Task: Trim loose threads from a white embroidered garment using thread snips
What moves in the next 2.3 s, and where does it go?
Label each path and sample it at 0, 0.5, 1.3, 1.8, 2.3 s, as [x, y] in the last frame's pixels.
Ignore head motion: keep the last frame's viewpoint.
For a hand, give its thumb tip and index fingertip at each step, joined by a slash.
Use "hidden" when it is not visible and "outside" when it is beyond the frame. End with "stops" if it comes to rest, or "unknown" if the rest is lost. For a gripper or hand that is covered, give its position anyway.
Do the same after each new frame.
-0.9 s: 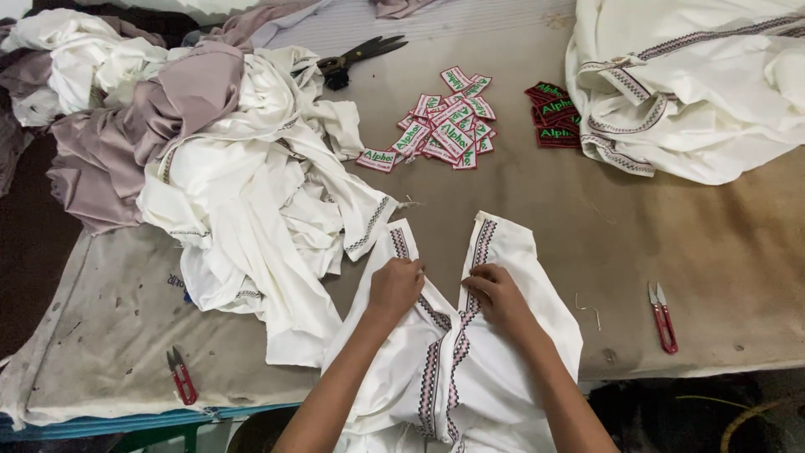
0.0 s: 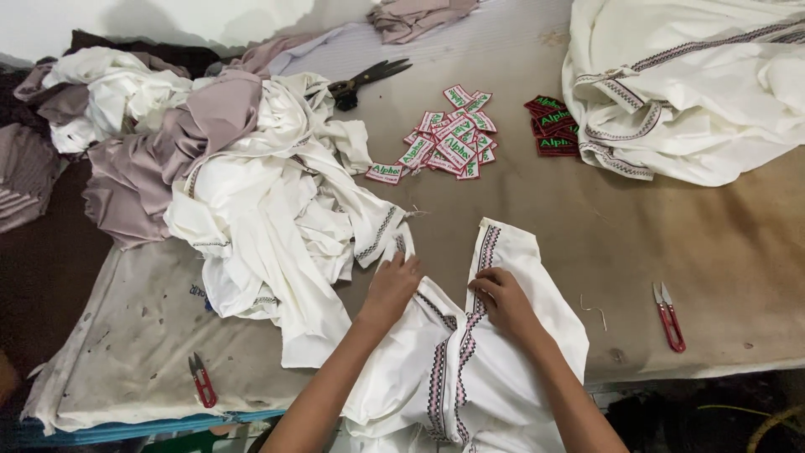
white embroidered garment: [458, 349] [458, 345] [460, 338] [456, 337] [452, 319]
left hand: [405, 283]/[414, 279] [407, 280]/[402, 280] [417, 295]/[415, 296] [417, 294]/[417, 290] [438, 263]/[443, 263]
right hand: [477, 290]/[471, 286] [482, 291]/[471, 286] [478, 287]/[474, 289] [475, 287]/[472, 285] [449, 271]/[446, 271]

